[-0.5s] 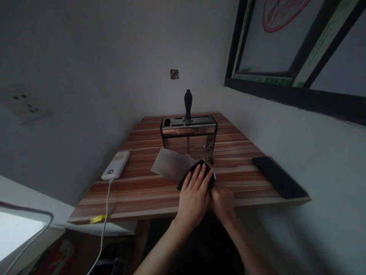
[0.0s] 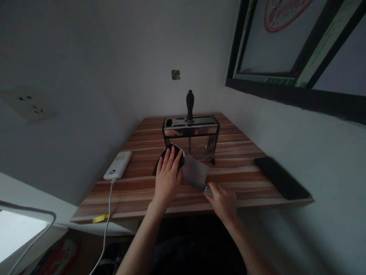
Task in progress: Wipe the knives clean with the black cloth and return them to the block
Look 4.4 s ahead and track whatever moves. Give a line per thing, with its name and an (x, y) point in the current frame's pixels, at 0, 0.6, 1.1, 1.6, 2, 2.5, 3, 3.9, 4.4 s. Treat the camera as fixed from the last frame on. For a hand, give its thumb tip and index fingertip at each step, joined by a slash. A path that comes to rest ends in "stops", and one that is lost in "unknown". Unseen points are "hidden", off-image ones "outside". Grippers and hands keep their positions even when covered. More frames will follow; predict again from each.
black cloth: (169, 160) (171, 161) (200, 175) (205, 178) (198, 173) (167, 159) (171, 161) (203, 175) (191, 169)
left hand: (179, 168)/(181, 152) (181, 169)/(183, 153) (209, 189)/(217, 174) (209, 196)/(219, 176) (204, 187)/(212, 169) (175, 167)/(179, 152) (180, 170)/(182, 153) (208, 190)/(215, 171) (199, 181)/(203, 164)
right hand: (207, 191)/(209, 189) (208, 190)/(208, 189) (215, 190)/(211, 193) unknown

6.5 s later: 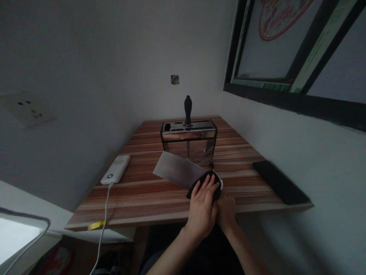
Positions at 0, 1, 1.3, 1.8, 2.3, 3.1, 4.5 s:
black cloth: (205, 185) (160, 163) (166, 166) (196, 178) (200, 182) (174, 170) (200, 183)
left hand: (209, 203)/(220, 185) (168, 168)/(170, 153) (175, 172)/(177, 158) (203, 191)/(210, 175) (206, 196)/(213, 179) (183, 178)/(186, 163) (207, 194)/(213, 178)
right hand: (217, 196)/(211, 199) (206, 194)/(206, 194) (206, 196)/(207, 194) (212, 195)/(208, 195) (215, 195)/(210, 200) (206, 196)/(206, 194) (214, 196)/(210, 201)

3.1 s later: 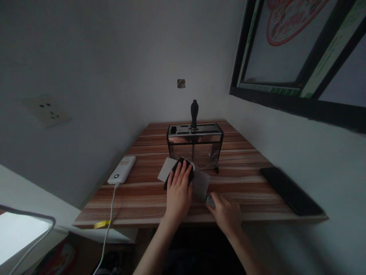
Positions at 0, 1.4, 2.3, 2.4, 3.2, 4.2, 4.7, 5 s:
black cloth: (179, 173) (205, 187) (188, 175) (181, 172) (167, 168) (207, 186) (191, 176) (175, 169)
left hand: (188, 182)/(192, 166) (212, 200)/(219, 183) (198, 185)/(202, 168) (190, 180)/(193, 164) (176, 175)/(177, 159) (214, 200)/(221, 182) (198, 186)/(203, 169) (183, 176)/(185, 160)
right hand: (210, 201)/(211, 199) (219, 202)/(215, 207) (211, 202)/(212, 198) (210, 202)/(211, 198) (210, 201)/(211, 199) (220, 201)/(214, 206) (211, 201)/(211, 199) (210, 201)/(211, 199)

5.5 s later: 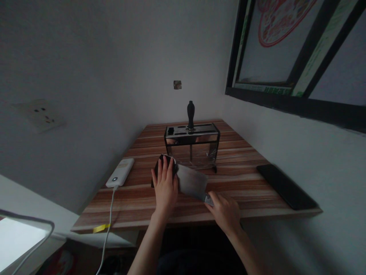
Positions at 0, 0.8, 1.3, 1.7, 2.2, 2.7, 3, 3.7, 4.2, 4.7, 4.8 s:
black cloth: (164, 169) (202, 184) (196, 180) (175, 171) (161, 169) (186, 178) (201, 186) (200, 184) (172, 170) (163, 168) (167, 169)
left hand: (173, 175)/(173, 159) (207, 196)/(216, 180) (206, 192)/(211, 175) (183, 179)/(185, 163) (169, 174)/(168, 159) (194, 188)/(199, 170) (209, 200)/(217, 183) (208, 198)/(216, 181) (181, 178)/(184, 162) (172, 174)/(172, 159) (176, 176)/(177, 161)
right hand: (209, 201)/(209, 198) (218, 199)/(214, 203) (214, 199)/(210, 197) (209, 200)/(209, 197) (209, 201)/(209, 198) (210, 200)/(210, 197) (217, 200)/(213, 202) (217, 198)/(212, 199) (209, 201)/(209, 197) stops

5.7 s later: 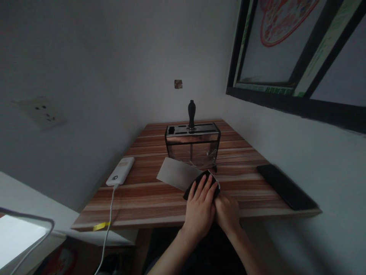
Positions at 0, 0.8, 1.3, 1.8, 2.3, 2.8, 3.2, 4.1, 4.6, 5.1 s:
steel cleaver: (187, 179) (187, 180) (188, 180) (187, 180) (185, 179) (186, 181) (186, 182) (218, 170) (263, 144) (235, 89)
black cloth: (202, 185) (162, 169) (172, 172) (202, 186) (191, 179) (159, 170) (145, 174) (176, 176) (193, 192) (194, 192)
left hand: (209, 200)/(217, 183) (169, 173)/(171, 158) (181, 180)/(183, 165) (209, 202)/(218, 184) (198, 191)/(205, 174) (165, 174)/(165, 160) (142, 173)/(141, 164) (174, 182)/(178, 171) (199, 209)/(207, 193) (194, 198)/(202, 190)
right hand: (218, 199)/(212, 200) (209, 200)/(209, 197) (209, 200)/(209, 197) (218, 199)/(213, 203) (211, 200)/(209, 196) (208, 202)/(208, 198) (209, 201)/(208, 197) (229, 194)/(236, 190) (280, 175)/(277, 178) (253, 95)/(271, 87)

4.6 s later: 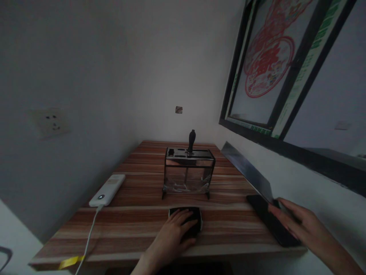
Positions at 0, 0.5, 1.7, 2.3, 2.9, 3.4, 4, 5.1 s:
steel cleaver: (252, 175) (228, 126) (208, 129) (204, 136) (196, 167) (195, 171) stops
left hand: (190, 242)/(199, 222) (185, 227)/(195, 219) (184, 222)/(191, 218) (184, 223)/(191, 219) (184, 224)/(191, 220) (184, 224)/(191, 220) (184, 224)/(191, 220) (182, 219)/(190, 217)
right hand: (267, 206)/(265, 209) (242, 134)/(255, 129) (218, 112)/(228, 111) (212, 115)/(217, 116) (205, 139)/(206, 141) (203, 145)/(205, 147) (203, 146)/(204, 147) (224, 155)/(218, 143)

